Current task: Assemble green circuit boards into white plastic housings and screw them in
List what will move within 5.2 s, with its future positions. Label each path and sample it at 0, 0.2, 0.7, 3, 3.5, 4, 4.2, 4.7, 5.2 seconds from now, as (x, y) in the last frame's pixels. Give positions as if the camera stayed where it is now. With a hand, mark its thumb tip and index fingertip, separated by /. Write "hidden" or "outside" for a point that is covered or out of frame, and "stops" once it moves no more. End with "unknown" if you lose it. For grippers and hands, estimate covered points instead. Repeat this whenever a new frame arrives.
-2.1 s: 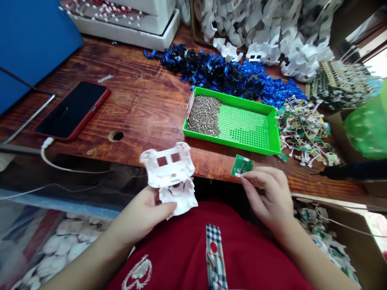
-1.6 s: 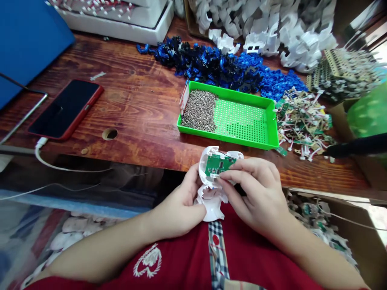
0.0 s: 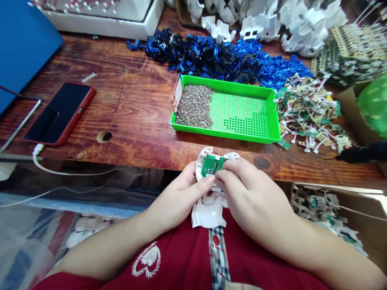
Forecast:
white plastic housing: (210, 188) (211, 188) (208, 187) (185, 181) (190, 182) (192, 176) (195, 171) (200, 171) (202, 172)
rectangular green circuit board: (212, 166) (214, 166) (212, 167) (189, 157) (193, 158) (191, 154) (192, 152) (200, 152) (201, 151)
small blue plastic button: hidden hidden hidden hidden hidden hidden (243, 99) (203, 180) (203, 177)
left hand: (214, 178)/(219, 164) (212, 179)/(216, 166) (211, 180)/(213, 165) (175, 183)/(190, 157) (183, 200)/(194, 162) (189, 199)/(193, 158) (197, 188)/(191, 152) (212, 190)/(195, 146) (213, 182)/(206, 158)

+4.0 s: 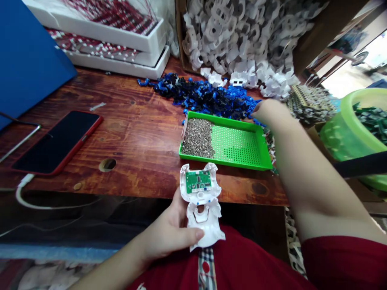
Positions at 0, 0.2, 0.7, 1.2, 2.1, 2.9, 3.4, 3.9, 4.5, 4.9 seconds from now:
white plastic housing: (201, 205) (203, 199) (208, 198) (209, 200) (218, 165) (229, 143) stops
rectangular green circuit board: (198, 181) (198, 178) (205, 179) (206, 177) (215, 146) (223, 134) stops
small blue plastic button: hidden (242, 135) (211, 208) (210, 205) (219, 170) (228, 149) stops
narrow green circuit board with wire: hidden hidden hidden hidden hidden (268, 169) (249, 189) (239, 188) (240, 178) (239, 178)
left hand: (205, 231)/(202, 186) (211, 218)/(200, 179) (225, 220)/(203, 174) (224, 210)/(212, 185) (237, 175)/(228, 160) (233, 166)/(220, 146) (240, 195)/(248, 186) (231, 190)/(236, 187) unknown

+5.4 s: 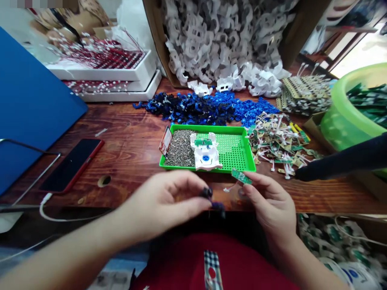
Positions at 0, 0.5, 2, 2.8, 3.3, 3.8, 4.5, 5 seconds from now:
white plastic housing: (205, 151) (205, 151) (205, 151) (205, 151) (205, 151) (205, 151) (204, 156) (196, 178)
rectangular green circuit board: (203, 143) (203, 143) (203, 143) (203, 143) (203, 143) (203, 143) (206, 143) (198, 159)
narrow green circuit board with wire: (241, 177) (218, 204) (215, 203) (213, 198) (210, 199) (206, 132) (205, 164) (191, 189)
dark blue-black plastic bracket: (213, 202) (209, 209) (213, 206) (213, 205) (211, 207) (206, 137) (205, 170) (194, 196)
left hand: (211, 198)/(210, 192) (211, 217)/(208, 211) (214, 212)/(217, 208) (214, 203)/(211, 201) (206, 202)/(203, 193) (201, 182)/(196, 166) (207, 179)/(205, 164) (197, 195)/(196, 173)
right hand: (244, 190)/(243, 175) (227, 216)/(221, 201) (225, 214)/(220, 207) (216, 219)/(218, 197) (219, 219)/(214, 197) (210, 144)/(208, 128) (214, 180)/(208, 161) (206, 206)/(196, 189)

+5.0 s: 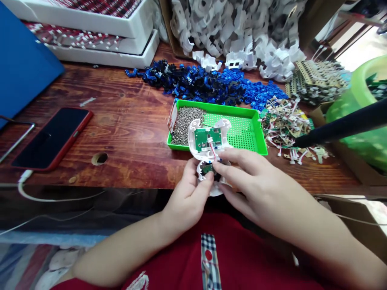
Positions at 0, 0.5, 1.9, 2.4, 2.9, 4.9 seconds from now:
white plastic housing: (209, 157) (215, 162) (216, 171) (204, 187) (212, 194) (216, 186)
rectangular green circuit board: (208, 139) (215, 141) (216, 152) (203, 166) (211, 173) (214, 168)
narrow green circuit board with wire: (207, 168) (214, 172) (213, 183) (204, 195) (212, 200) (214, 194)
black electric screwdriver: (343, 126) (343, 126) (343, 126) (343, 126) (338, 140) hidden
left hand: (213, 173)/(212, 152) (211, 179)/(214, 160) (219, 187)/(222, 175) (214, 198)/(214, 185) (225, 209)/(224, 190) (227, 198)/(223, 180)
right hand: (225, 184)/(213, 167) (230, 182)/(225, 173) (224, 185)/(220, 172) unknown

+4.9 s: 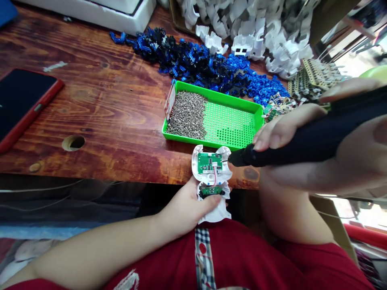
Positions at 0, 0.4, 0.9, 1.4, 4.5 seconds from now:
black electric screwdriver: hidden hidden (312, 148) (332, 78) (334, 80)

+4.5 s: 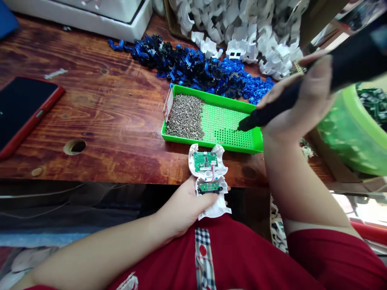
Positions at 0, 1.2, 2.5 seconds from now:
black electric screwdriver: (317, 81) (308, 192) (326, 104)

